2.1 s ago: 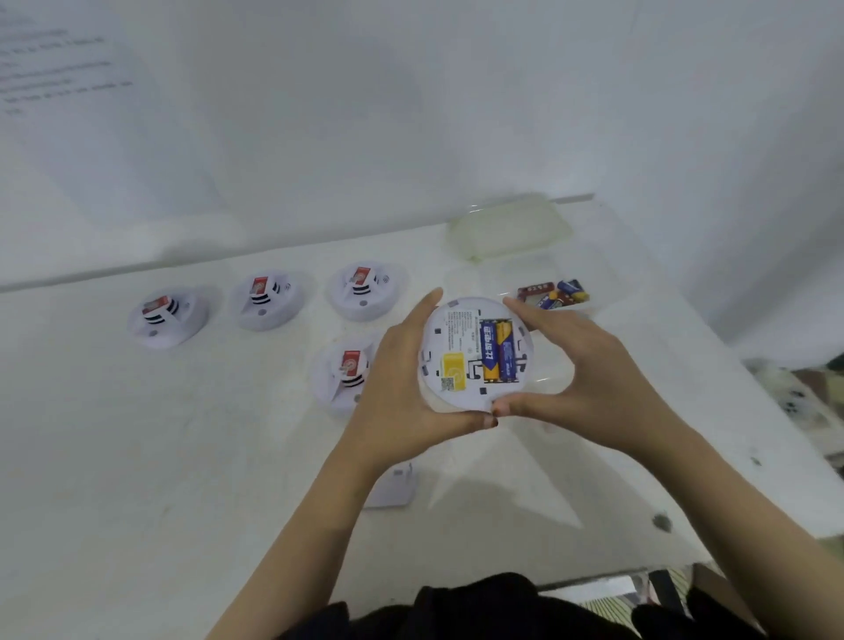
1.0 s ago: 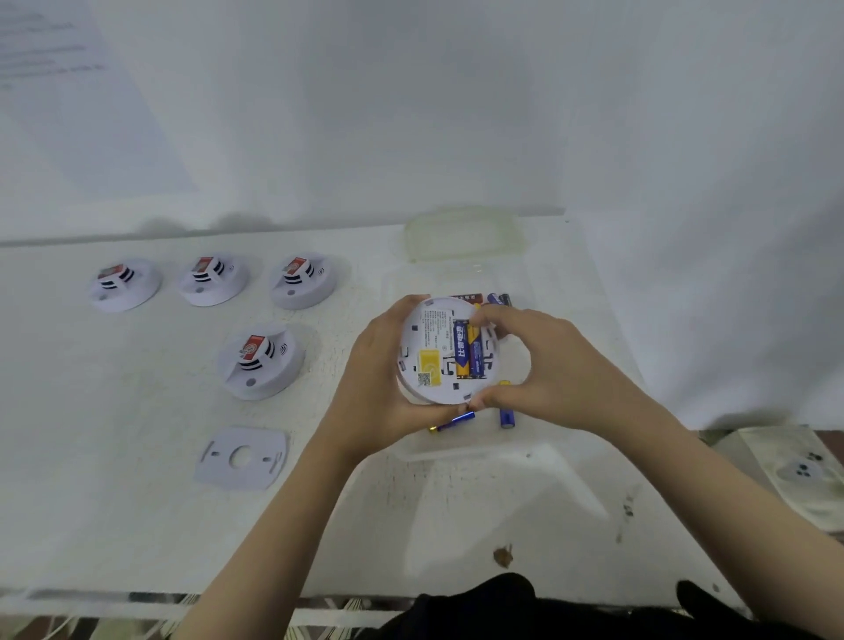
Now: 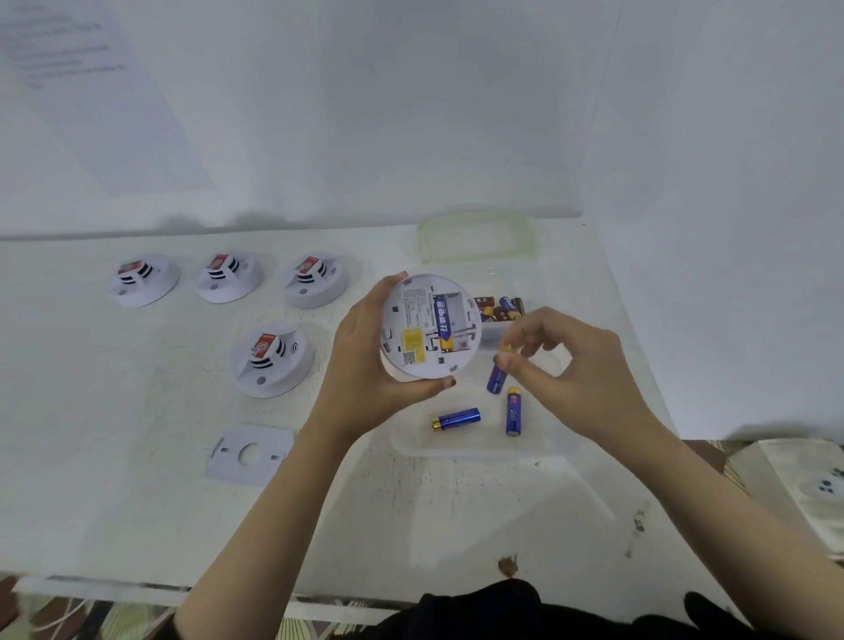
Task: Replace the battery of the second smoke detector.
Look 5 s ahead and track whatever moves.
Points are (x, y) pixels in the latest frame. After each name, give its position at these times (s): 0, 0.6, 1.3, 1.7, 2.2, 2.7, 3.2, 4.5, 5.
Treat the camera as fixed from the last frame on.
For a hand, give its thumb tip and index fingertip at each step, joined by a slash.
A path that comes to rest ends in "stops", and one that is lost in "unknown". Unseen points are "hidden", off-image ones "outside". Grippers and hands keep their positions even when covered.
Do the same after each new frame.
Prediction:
white round smoke detector: (431, 326) (447, 337) (456, 344) (448, 335) (426, 322) (410, 310) (409, 297) (446, 291) (444, 289)
blue and yellow AA battery: (498, 373) (490, 439) stops
blue and yellow AA battery: (443, 322) (463, 336) (473, 340) (469, 341) (488, 346) (509, 419) stops
left hand: (459, 376)/(407, 277) (470, 391)/(431, 285) (479, 394)/(448, 292) (469, 384)/(438, 288) (453, 367)/(411, 276) (442, 355)/(384, 270) (439, 332)/(395, 254) (466, 338)/(433, 240) (468, 332)/(426, 244)
right hand: (497, 353)/(504, 346) (469, 356)/(475, 299) (482, 353)/(481, 305) (486, 347)/(477, 329) (497, 344)/(480, 326) (507, 307)/(499, 315) (509, 287)/(521, 287) (475, 269)/(471, 257) (480, 277)/(468, 248)

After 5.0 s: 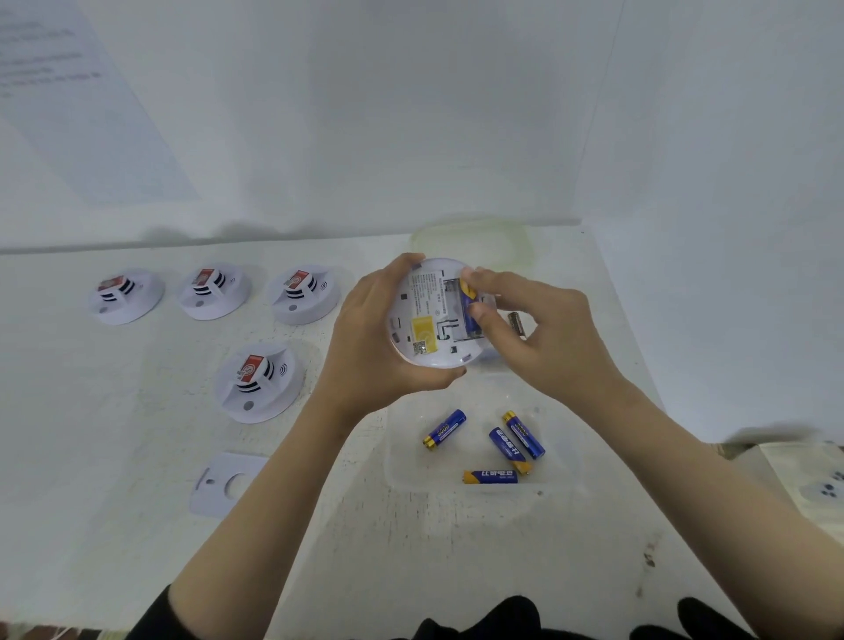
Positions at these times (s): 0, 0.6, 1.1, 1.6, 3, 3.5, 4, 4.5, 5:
white round smoke detector: (439, 313) (445, 312) (422, 296) (409, 305) (439, 311) (442, 313) (417, 326) (350, 342) (208, 376)
blue and yellow AA battery: (471, 306) (476, 307) (450, 289) (435, 298) (468, 295) (474, 303) (448, 317) (381, 334) (239, 367)
dark red AA battery: hidden hidden hidden hidden (455, 308) (459, 314) (432, 322) (364, 338) (224, 372)
left hand: (465, 360)/(419, 264) (476, 358)/(426, 263) (446, 344)/(399, 250) (434, 351)/(384, 260) (470, 353)/(421, 266) (473, 360)/(422, 263) (444, 377)/(393, 271) (375, 397)/(333, 285) (227, 428)/(195, 320)
right hand: (477, 301)/(465, 270) (491, 287)/(469, 281) (512, 282)/(483, 269) (495, 314)/(491, 312) (469, 343)/(466, 338) (457, 338)/(486, 245) (437, 348)/(488, 246) (368, 371)/(379, 291) (233, 407)/(236, 326)

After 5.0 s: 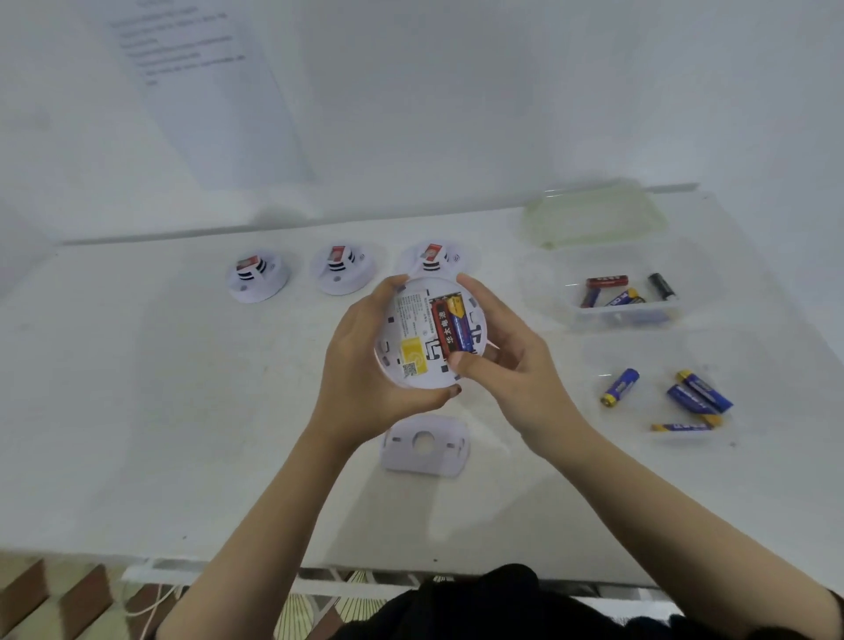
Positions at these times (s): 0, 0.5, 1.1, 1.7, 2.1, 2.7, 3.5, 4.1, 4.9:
white round smoke detector: (430, 333) (384, 348) (337, 370) (348, 380) (338, 378) (335, 379) (341, 378) (340, 374) (349, 389)
white mounting plate: (426, 445) (426, 445) (417, 424) (350, 380) (344, 377) (344, 376) (343, 375) (342, 370) (358, 382)
blue and yellow AA battery: (459, 323) (409, 340) (360, 364) hidden hidden hidden hidden hidden hidden
dark red AA battery: (444, 329) (397, 344) (348, 368) hidden hidden hidden hidden hidden hidden
left hand: (460, 378)/(407, 281) (410, 392)/(369, 306) (358, 415)/(333, 329) (358, 430)/(346, 332) (355, 427)/(337, 327) (361, 430)/(329, 327) (360, 431)/(330, 330) (360, 424)/(325, 323) (364, 439)/(350, 335)
right hand: (452, 361)/(455, 284) (417, 367)/(426, 314) (401, 451)/(410, 399) (345, 406)/(338, 349) (339, 404)/(334, 344) (324, 402)/(339, 340) (344, 403)/(350, 335) (347, 403)/(353, 329) (358, 412)/(354, 359)

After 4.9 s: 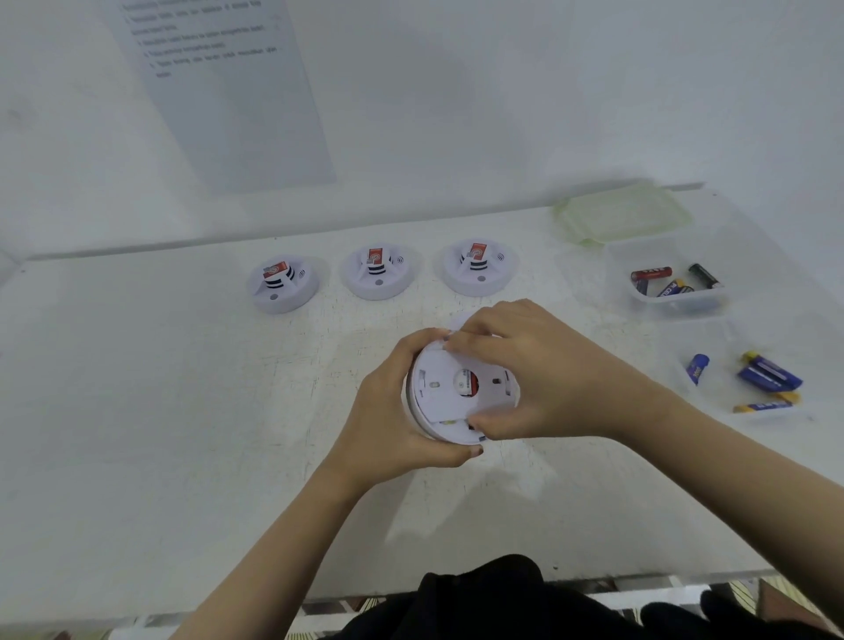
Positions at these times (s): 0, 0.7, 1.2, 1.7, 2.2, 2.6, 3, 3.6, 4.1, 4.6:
white round smoke detector: (458, 391) (458, 379) (459, 383) (459, 376) (457, 373) (454, 369) (455, 369) (455, 364) (471, 342) (458, 336)
white mounting plate: (464, 383) (467, 367) (471, 366) (470, 366) (464, 365) (461, 364) (462, 365) (460, 359) (504, 340) hidden
left hand: (481, 443)/(452, 333) (481, 431)/(444, 326) (482, 436)/(444, 327) (477, 427)/(443, 322) (483, 423)/(446, 316) (478, 416)/(438, 313) (482, 420)/(439, 311) (482, 411)/(436, 311) (492, 406)/(417, 277) (467, 397)/(420, 311)
right hand: (471, 414)/(449, 360) (470, 397)/(451, 334) (475, 392)/(451, 330) (477, 396)/(451, 330) (474, 396)/(445, 334) (467, 395)/(444, 328) (459, 396)/(450, 328) (452, 394)/(447, 323) (471, 379)/(461, 287) (485, 354)/(481, 286)

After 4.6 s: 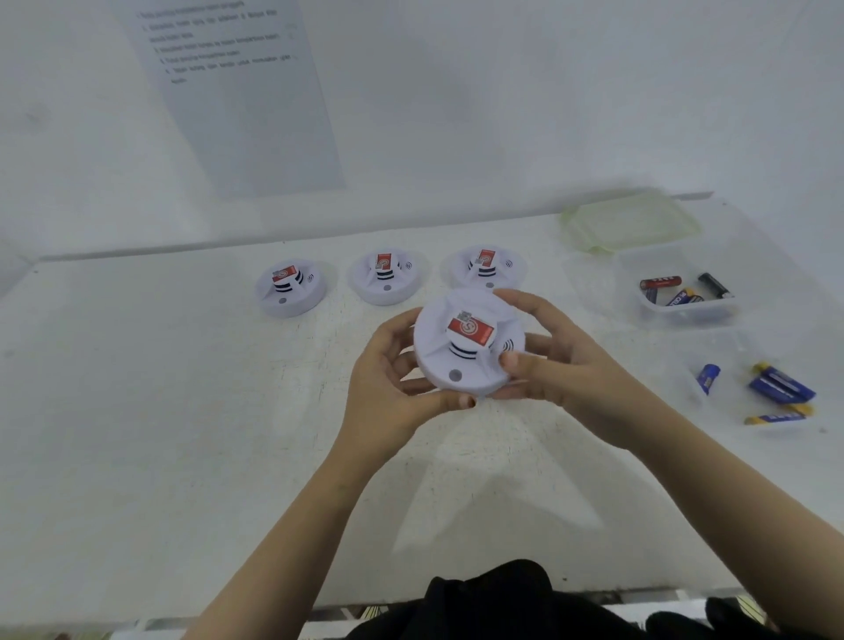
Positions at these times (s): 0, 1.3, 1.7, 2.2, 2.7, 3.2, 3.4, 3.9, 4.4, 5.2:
white round smoke detector: (468, 343) (469, 371) (462, 382) (457, 387) (454, 391) (450, 393) (449, 394) (447, 398) (449, 406) (444, 413)
left hand: (477, 405)/(430, 318) (477, 434)/(434, 329) (469, 445)/(430, 338) (466, 448)/(424, 343) (463, 451)/(424, 346) (459, 450)/(418, 348) (457, 451)/(417, 350) (457, 459)/(426, 356) (457, 465)/(427, 362) (453, 471)/(421, 369)
right hand: (496, 362)/(492, 293) (475, 415)/(470, 322) (485, 392)/(474, 322) (464, 428)/(465, 328) (459, 432)/(458, 339) (456, 435)/(454, 341) (456, 436)/(451, 344) (465, 419)/(460, 340) (464, 422)/(458, 350) (463, 430)/(453, 356)

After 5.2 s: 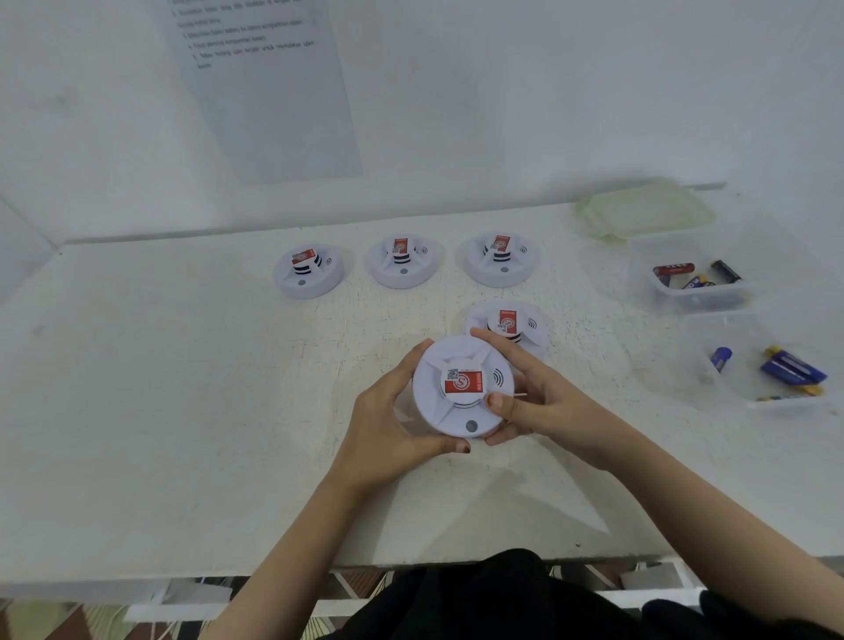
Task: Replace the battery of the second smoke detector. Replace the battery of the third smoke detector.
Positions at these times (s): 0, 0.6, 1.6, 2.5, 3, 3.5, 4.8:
white round smoke detector: (463, 385) (452, 386) (443, 375) (413, 353) (398, 333) (396, 326) (410, 316)
white round smoke detector: (500, 259) (500, 259) (500, 259) (500, 259) (500, 259) (500, 259) (515, 220)
left hand: (471, 442)/(440, 345) (462, 437)/(430, 344) (451, 430)/(418, 341) (430, 406)/(396, 317) (403, 387)/(394, 311) (416, 361)/(380, 288) (498, 213)/(490, 218)
right hand: (482, 401)/(472, 332) (472, 400)/(461, 334) (464, 391)/(454, 326) (430, 407)/(420, 311) (413, 378)/(411, 301) (410, 367)/(405, 301) (521, 223)/(533, 193)

